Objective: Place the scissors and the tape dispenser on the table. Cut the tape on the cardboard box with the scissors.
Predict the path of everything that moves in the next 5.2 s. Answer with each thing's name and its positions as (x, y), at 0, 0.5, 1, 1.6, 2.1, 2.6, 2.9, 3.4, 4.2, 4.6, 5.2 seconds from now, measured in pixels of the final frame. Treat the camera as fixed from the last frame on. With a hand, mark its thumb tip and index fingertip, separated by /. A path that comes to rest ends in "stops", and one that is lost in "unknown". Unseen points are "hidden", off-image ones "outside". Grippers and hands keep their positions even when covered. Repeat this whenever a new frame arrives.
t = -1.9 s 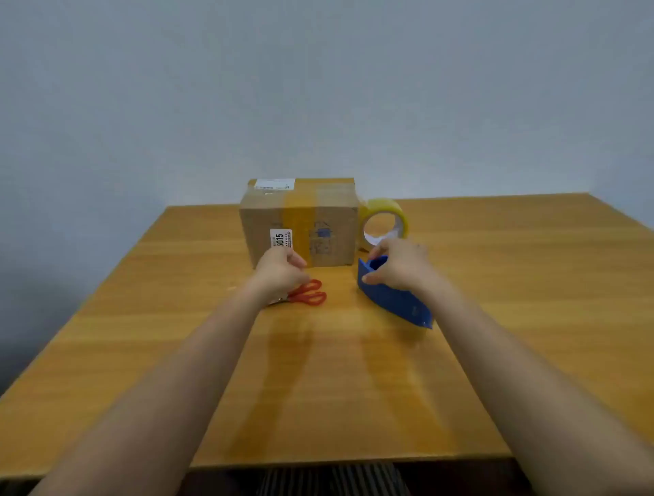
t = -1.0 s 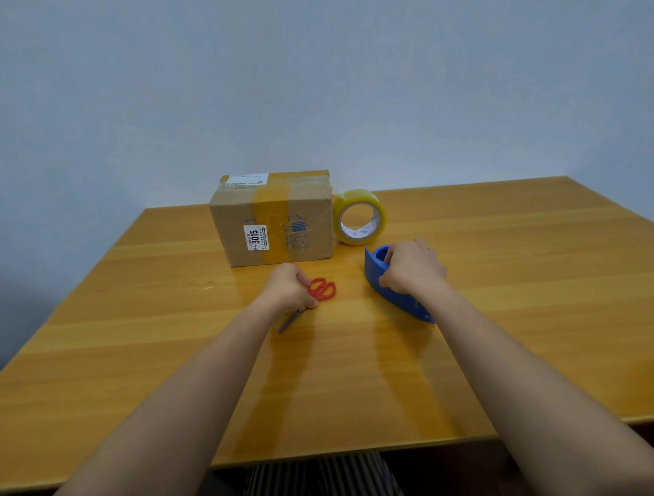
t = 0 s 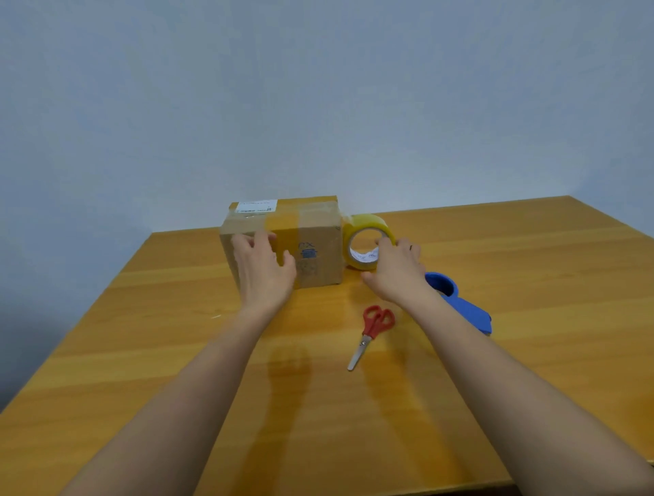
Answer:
red-handled scissors: (370, 333) (370, 333) (370, 333) (370, 333) (370, 333) (370, 333) (370, 333) (367, 335) (367, 331) (351, 312) (339, 322)
cardboard box: (285, 242) (282, 242) (266, 260) (231, 305) (230, 299) (208, 321) (201, 325) (197, 332) stops
yellowish tape roll: (369, 241) (369, 241) (351, 243) (324, 263) (325, 271) (322, 293) (320, 302) stops
left hand: (286, 248)/(273, 236) (255, 225)/(248, 216) (228, 241)/(224, 233) (196, 283)/(168, 242) (288, 244)/(267, 224) (272, 270)/(262, 248) (267, 242)/(250, 243) (275, 247)/(260, 250) (265, 246)/(257, 251) (262, 244)/(255, 250) (263, 246)/(256, 255)
right hand: (368, 270)/(378, 244) (330, 252)/(335, 211) (322, 264)/(319, 223) (310, 286)/(291, 250) (373, 299)/(357, 285) (346, 294)/(350, 256) (364, 292)/(350, 267) (395, 319)/(371, 315) (388, 344)/(381, 351) (352, 331)/(346, 337) (335, 328)/(333, 348)

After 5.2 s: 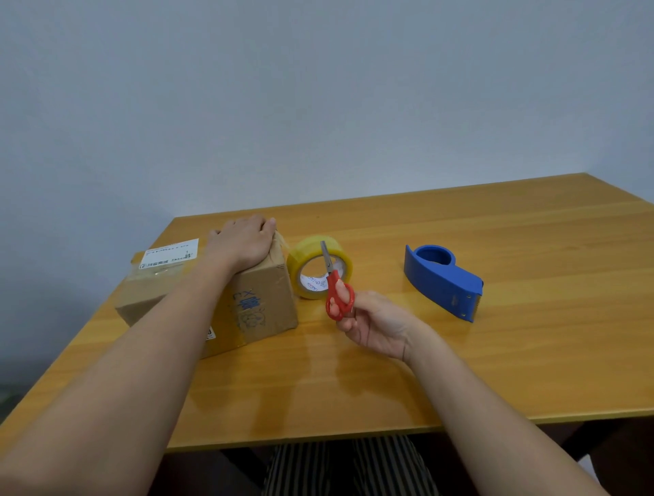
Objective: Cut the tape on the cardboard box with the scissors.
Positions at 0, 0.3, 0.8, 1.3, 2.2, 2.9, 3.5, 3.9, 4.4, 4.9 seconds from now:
red-handled scissors: (334, 280) (332, 281) (312, 279) (304, 274) (302, 275) (303, 277) (304, 278) (303, 278) (303, 276) (305, 272)
right hand: (331, 285)/(329, 304) (342, 270)/(324, 317) (324, 269)/(309, 316) (314, 265)/(299, 307) (308, 267)/(298, 304) (306, 271)/(304, 302) (302, 280)/(307, 301) (302, 284)/(309, 303) (306, 273)/(304, 304) (312, 266)/(302, 303)

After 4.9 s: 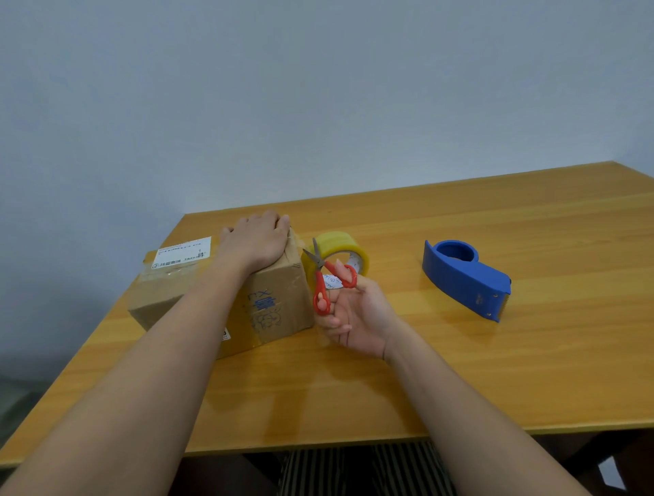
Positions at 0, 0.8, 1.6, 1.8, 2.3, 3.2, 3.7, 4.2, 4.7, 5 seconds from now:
red-handled scissors: (323, 271) (337, 283) (350, 268) (338, 258) (324, 254) (328, 258) (355, 252) (410, 263) (407, 292) (400, 300)
left hand: (281, 213)/(277, 224) (316, 262)/(319, 243) (306, 247)/(308, 234) (308, 248)/(310, 234) (310, 247)/(310, 234) (302, 250)/(306, 226) (303, 254)/(306, 227) (302, 243)/(307, 229) (298, 240)/(308, 230) (299, 234)/(305, 225)
right hand: (330, 264)/(320, 303) (331, 271)/(322, 309) (329, 263)/(322, 301) (325, 257)/(316, 294) (321, 256)/(316, 288) (324, 258)/(320, 288) (343, 245)/(332, 280) (371, 254)/(382, 280) (401, 291)/(414, 291) (399, 298)/(417, 291)

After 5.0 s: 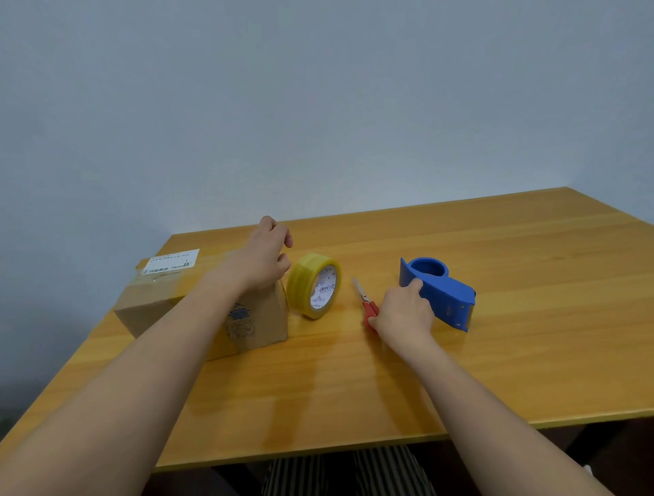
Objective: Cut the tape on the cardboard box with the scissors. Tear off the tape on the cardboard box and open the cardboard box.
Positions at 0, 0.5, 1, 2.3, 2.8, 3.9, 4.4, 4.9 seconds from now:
red-handled scissors: (368, 305) (370, 303) (363, 318) stops
cardboard box: (205, 303) (205, 303) (205, 303) (233, 274) (243, 268) (278, 261) stops
yellowish tape roll: (314, 285) (314, 285) (305, 289) (341, 273) (355, 281) (360, 285) stops
left hand: (284, 251)/(290, 244) (277, 248)/(287, 241) (278, 247)/(288, 238) (278, 245)/(284, 236) (270, 246)/(286, 236) stops
right hand: (378, 311)/(394, 304) (377, 311)/(382, 307) (320, 312)/(327, 301) (351, 276)/(348, 277) (379, 289)/(364, 277) (296, 274)/(295, 289) (292, 280)/(295, 286) (293, 278)/(291, 282)

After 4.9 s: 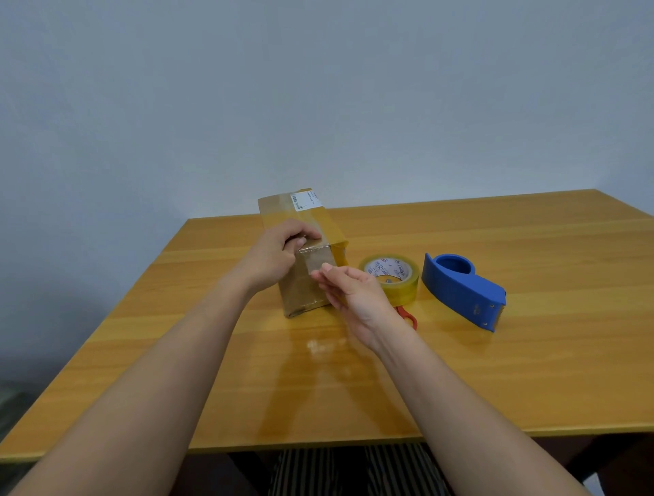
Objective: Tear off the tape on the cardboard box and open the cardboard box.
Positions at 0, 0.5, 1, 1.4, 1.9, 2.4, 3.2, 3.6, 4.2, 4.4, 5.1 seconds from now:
left hand: (298, 238)/(319, 236) (299, 238)/(320, 237) (298, 236)/(319, 236) (319, 247)/(321, 238) (316, 249)/(318, 238) (316, 250)/(317, 239) (316, 249)/(317, 238) (316, 249)/(317, 238) (316, 247)/(316, 238) (316, 249)/(316, 239) (311, 261)/(318, 240)
right hand: (321, 268)/(319, 272) (322, 272)/(317, 277) (322, 272)/(319, 276) (321, 272)/(318, 273) (322, 273)/(317, 275) (321, 282)/(319, 286) (331, 267)/(329, 272) (330, 263)/(330, 269) (326, 276)/(328, 284) (305, 276)/(303, 285) (304, 272)/(304, 279)

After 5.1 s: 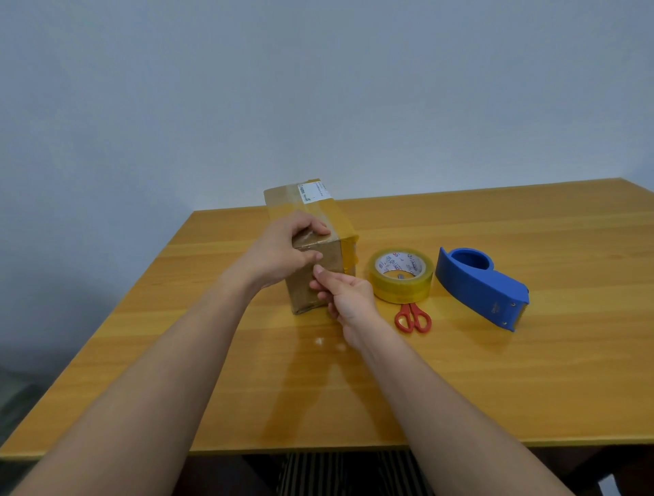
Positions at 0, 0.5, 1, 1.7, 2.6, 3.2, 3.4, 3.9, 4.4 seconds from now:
cardboard box: (312, 244) (311, 244) (312, 242) (310, 242) (311, 241) (313, 241) (313, 241) (309, 245) (279, 273)
left hand: (319, 256)/(327, 234) (322, 264)/(323, 229) (328, 259)/(320, 222) (323, 248)/(316, 221) (326, 259)/(319, 230) (306, 257)/(316, 232) (308, 266)/(316, 231) (310, 267)/(319, 228) (290, 209)/(291, 207)
right hand: (312, 267)/(312, 275) (358, 262)/(364, 265) (322, 242)/(322, 223) (321, 238)/(323, 225) (322, 251)/(322, 227) (336, 247)/(324, 227) (336, 259)/(322, 227) (336, 258)/(323, 228) (353, 254)/(346, 228)

